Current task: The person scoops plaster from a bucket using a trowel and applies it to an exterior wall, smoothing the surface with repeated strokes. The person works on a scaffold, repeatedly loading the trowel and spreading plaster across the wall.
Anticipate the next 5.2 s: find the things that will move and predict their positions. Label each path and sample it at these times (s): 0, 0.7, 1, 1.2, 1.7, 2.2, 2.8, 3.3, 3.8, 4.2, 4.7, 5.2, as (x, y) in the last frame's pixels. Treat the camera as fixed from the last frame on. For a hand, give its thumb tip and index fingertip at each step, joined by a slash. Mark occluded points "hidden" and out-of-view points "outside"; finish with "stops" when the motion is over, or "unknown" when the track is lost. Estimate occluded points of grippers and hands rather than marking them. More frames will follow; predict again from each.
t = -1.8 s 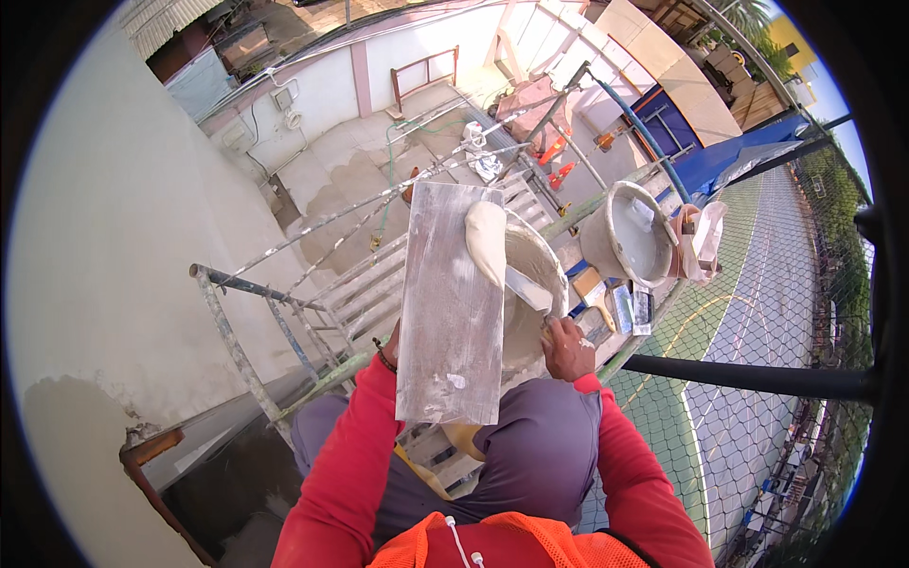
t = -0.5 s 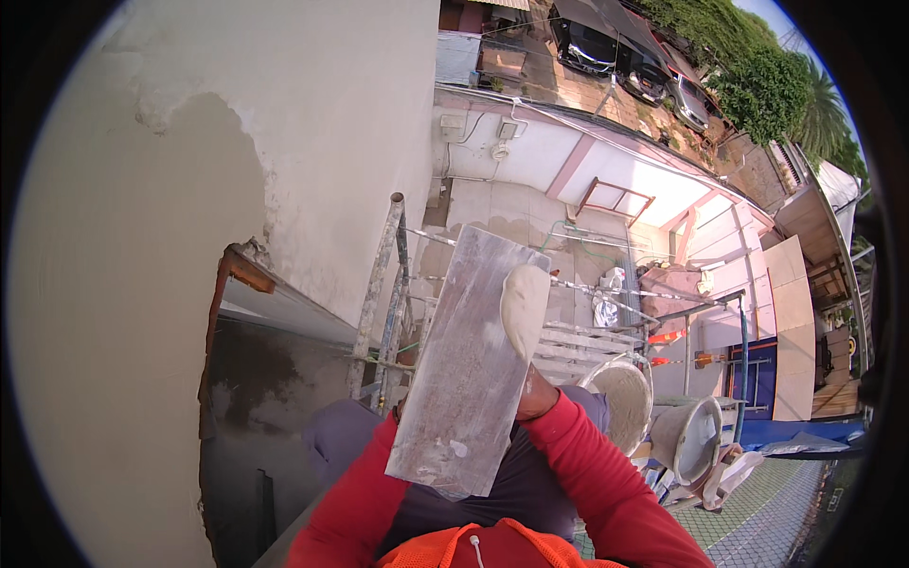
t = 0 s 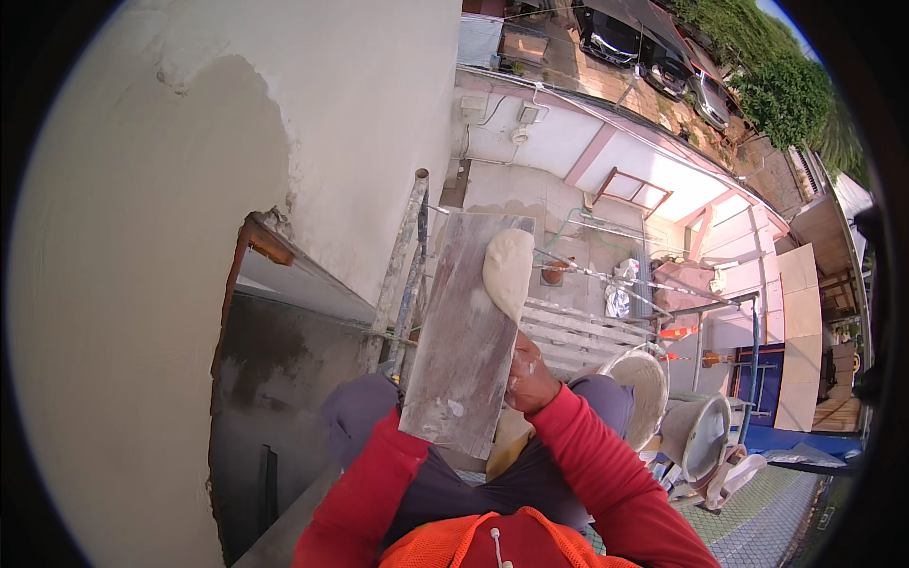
rectangular steel plastering trowel: (469, 332) (330, 227) (298, 224) (275, 218) (290, 201) (190, 236) (256, 151) (237, 167) (268, 141) (203, 153) (250, 173) (247, 201)
left hand: (430, 365)/(470, 349) (320, 482)/(322, 481) (351, 531)/(355, 536) (342, 522)/(344, 523) (300, 523)/(297, 520) (293, 505)/(288, 500) (297, 516)/(294, 511) (293, 502)/(291, 499) (304, 520)/(303, 515) (293, 507)/(292, 504) (298, 493)/(297, 489) (297, 473)/(296, 468)
right hand: (491, 337)/(470, 321) (353, 215)/(333, 215) (310, 204)/(315, 223) (286, 201)/(294, 216) (298, 195)/(310, 207) (208, 246)/(232, 239) (267, 145)/(283, 159) (255, 173)/(272, 178) (276, 124)/(292, 146) (217, 154)/(246, 155) (260, 176)/(282, 163) (270, 195)/(285, 198)

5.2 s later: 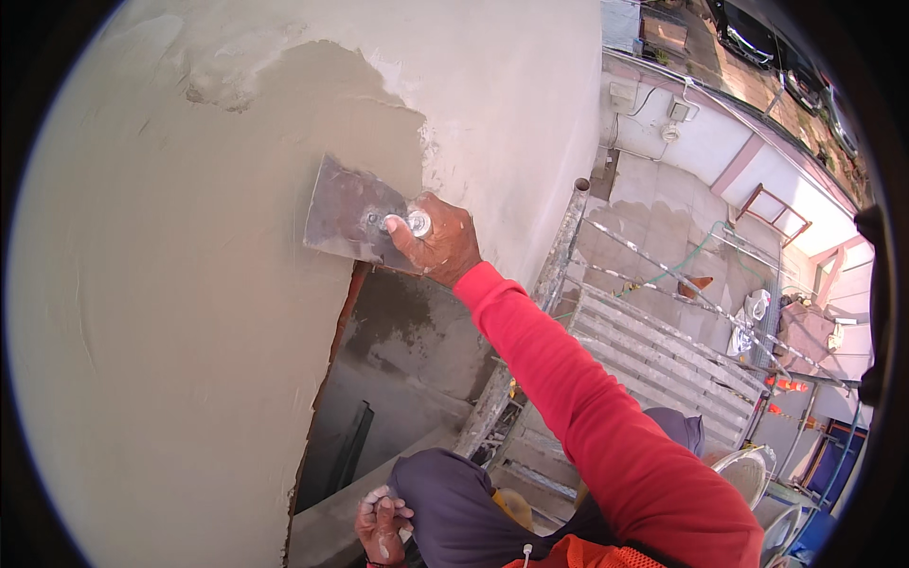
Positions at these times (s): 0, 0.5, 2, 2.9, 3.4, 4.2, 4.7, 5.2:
rectangular steel plastering trowel: (368, 219) (348, 149) (409, 204) (297, 388) (289, 424) (311, 205) (413, 143) (437, 175)
left hand: (386, 502)/(386, 493) (392, 504)/(395, 495) (399, 495)/(407, 487) (390, 500)/(402, 493) (393, 495)/(404, 487) (395, 489)/(403, 481) (395, 485)/(403, 479) (397, 482)/(406, 476)
right hand: (399, 216)/(419, 217) (368, 145)/(394, 167) (419, 194)/(432, 212) (312, 403)/(331, 389) (307, 440)/(320, 430) (324, 234)/(353, 227) (416, 147)/(440, 149) (442, 176)/(460, 180)

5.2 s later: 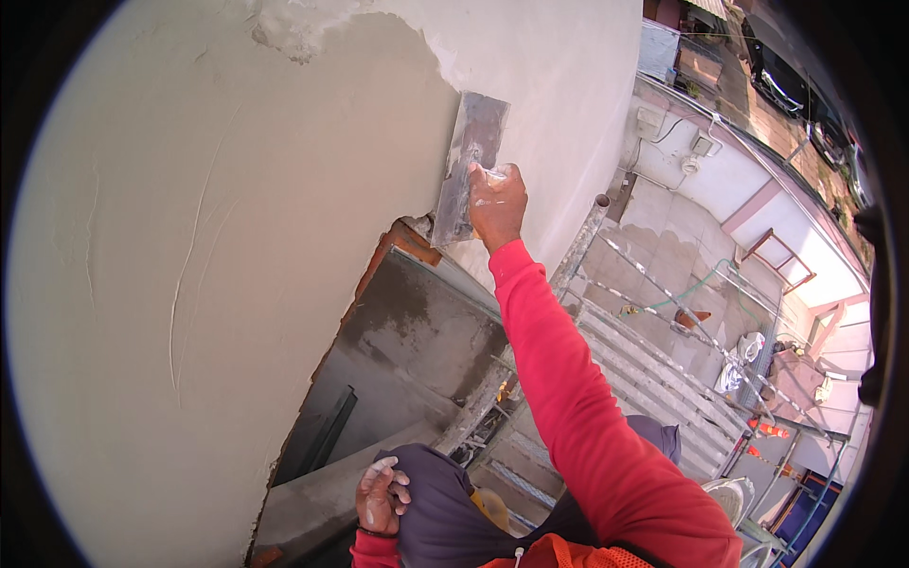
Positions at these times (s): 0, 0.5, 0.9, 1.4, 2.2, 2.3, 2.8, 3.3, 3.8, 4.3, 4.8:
rectangular steel plastering trowel: (469, 168) (471, 175) (457, 234) (449, 285) (470, 217) (458, 242) (434, 305) (384, 270) (403, 246) (438, 192) (372, 142)
right hand: (473, 169)/(489, 176) (476, 168)/(488, 182) (461, 223)/(474, 230) (456, 273)/(472, 276) (476, 208)/(493, 211) (464, 235)/(479, 239) (442, 303)/(452, 314) (391, 282)/(409, 289) (404, 242)/(420, 255) (446, 184)/(457, 203) (383, 139)/(409, 148)

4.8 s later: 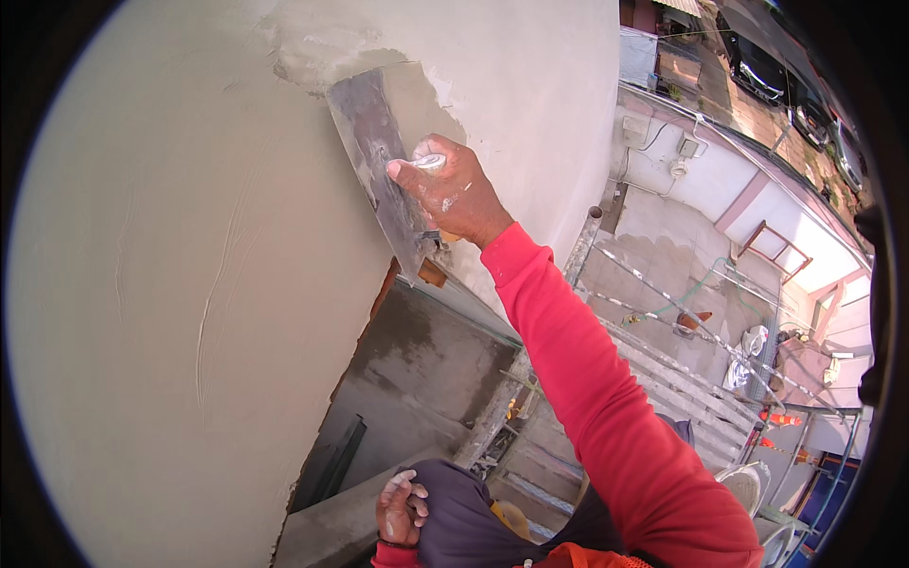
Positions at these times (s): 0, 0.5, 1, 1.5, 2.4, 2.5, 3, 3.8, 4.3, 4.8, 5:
rectangular steel plastering trowel: (382, 170) (358, 215) (346, 176) (323, 239) (257, 347) (357, 265) (276, 189) (225, 128) (299, 209) (154, 74) hidden
left hand: (401, 480)/(410, 474) (404, 476)/(412, 471) (403, 476)/(413, 470) (404, 476)/(413, 470) (408, 470)/(416, 465) (406, 471)/(415, 466) (347, 526)/(363, 521) outside outside outside outside
right hand: (393, 167)/(416, 175) (378, 227)/(399, 227) (361, 186)/(383, 182) (345, 256)/(371, 246) (291, 349)/(320, 328) (359, 268)/(383, 282) (280, 184)/(310, 211) (223, 115)/(244, 161) (315, 175)/(323, 232) (173, 49)/(168, 96) unknown

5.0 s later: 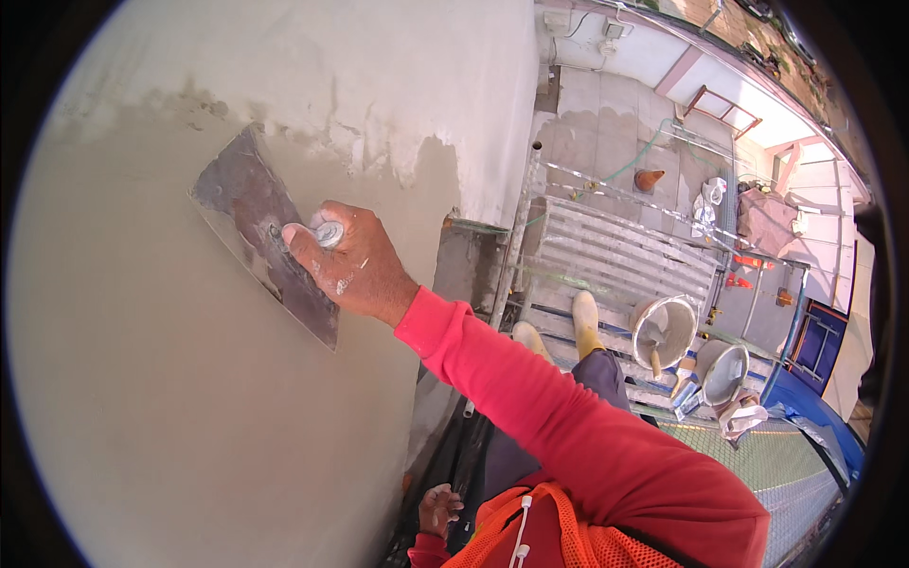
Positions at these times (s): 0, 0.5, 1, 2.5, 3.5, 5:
rectangular steel plastering trowel: (270, 233) (265, 423) (347, 289) (153, 342) (457, 361) hidden
left hand: (445, 489)/(449, 488) (435, 481)/(439, 479) (454, 501)/(457, 500) (439, 480)/(441, 479) (463, 419)/(471, 426) (456, 428)/(463, 426)
right hand: (288, 234)/(323, 258) (295, 417)/(318, 394) (366, 295)/(384, 283) (175, 359)/(220, 359) (538, 297)/(403, 321) unknown

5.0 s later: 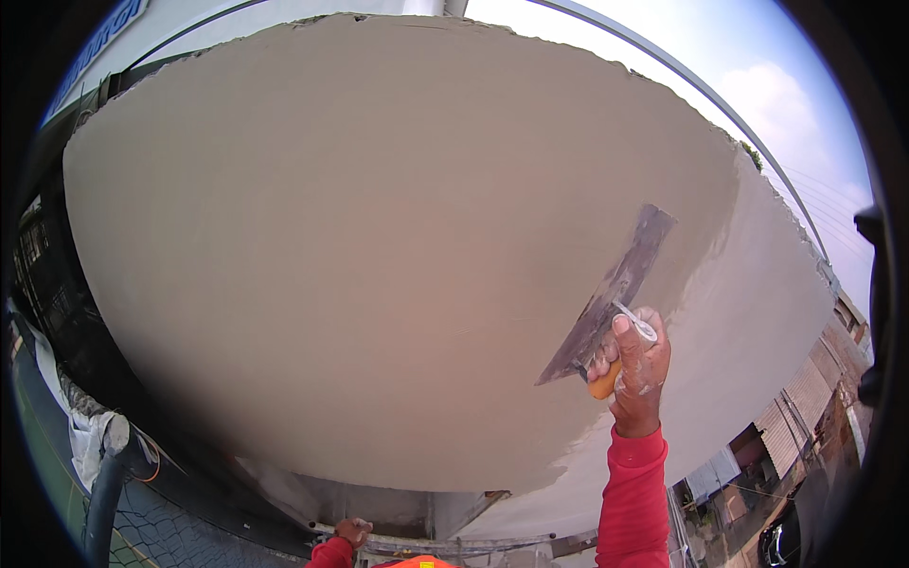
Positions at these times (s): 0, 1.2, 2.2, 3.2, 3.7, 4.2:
rectangular steel plastering trowel: (611, 298) (661, 173) (431, 72) (714, 236) (691, 196) (419, 112)
left hand: (371, 526)/(366, 531) (369, 471)/(365, 474) (390, 294)/(383, 298) (372, 374)/(364, 379) (354, 443)/(348, 448) (346, 522)/(341, 526)
right hand: (621, 318)/(628, 331) (672, 154)/(683, 184) (448, 74)/(492, 69) (727, 227)/(731, 247) (705, 184)/(704, 207) (423, 101)/(468, 106)

